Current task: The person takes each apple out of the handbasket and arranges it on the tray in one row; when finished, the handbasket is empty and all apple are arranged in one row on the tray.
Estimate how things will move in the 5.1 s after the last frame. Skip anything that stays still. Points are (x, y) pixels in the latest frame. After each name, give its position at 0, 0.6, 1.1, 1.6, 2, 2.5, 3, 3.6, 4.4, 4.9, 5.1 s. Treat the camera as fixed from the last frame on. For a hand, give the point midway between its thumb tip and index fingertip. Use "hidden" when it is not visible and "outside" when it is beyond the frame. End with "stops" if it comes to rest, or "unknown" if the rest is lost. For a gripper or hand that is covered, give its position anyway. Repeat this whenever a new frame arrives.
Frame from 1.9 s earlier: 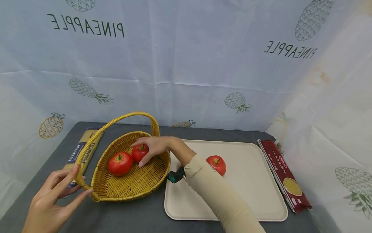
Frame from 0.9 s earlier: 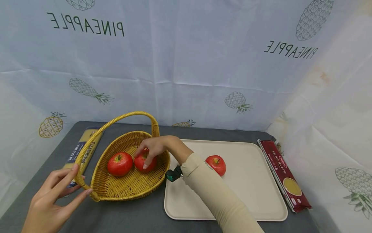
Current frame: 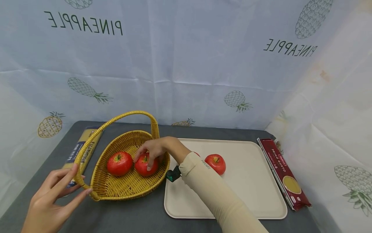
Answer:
red apple: (146, 165) (147, 165) (147, 165) (150, 157) (157, 153) (177, 148) (203, 141) (227, 143) (240, 157) (241, 162) (240, 164)
right hand: (139, 169) (139, 170) (138, 167) (142, 160) (149, 157) (171, 151) (198, 144) (223, 146) (238, 159) (239, 164) (239, 165)

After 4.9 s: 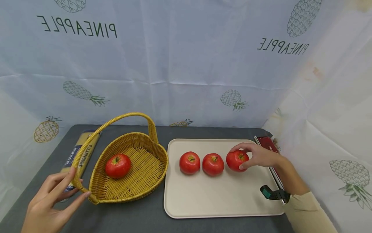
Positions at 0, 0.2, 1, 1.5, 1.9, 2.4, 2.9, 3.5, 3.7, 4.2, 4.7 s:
right hand: (237, 162) (236, 164) (235, 166) (235, 165) (234, 164) (233, 156) (215, 148) (185, 153) (175, 155) (154, 159) (136, 159)

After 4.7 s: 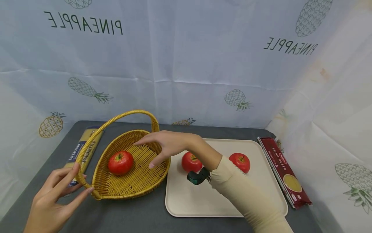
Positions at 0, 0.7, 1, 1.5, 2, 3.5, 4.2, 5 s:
red apple: (121, 163) (121, 163) (121, 163) (121, 163) (121, 164) (130, 170) (131, 171) (133, 168)
right hand: (139, 157) (121, 159) (116, 159) (110, 161) (108, 168) (121, 177) (120, 177) (122, 172)

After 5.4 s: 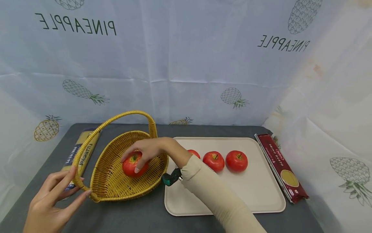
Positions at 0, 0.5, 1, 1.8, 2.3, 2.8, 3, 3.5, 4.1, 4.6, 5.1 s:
red apple: (135, 164) (145, 157) (162, 152) (199, 141) (226, 139) (246, 140) (252, 142) (260, 151) (260, 158) stops
right hand: (125, 169) (137, 162) (155, 156) (194, 144) (221, 140) (245, 141) (251, 143) (259, 152) (260, 158) stops

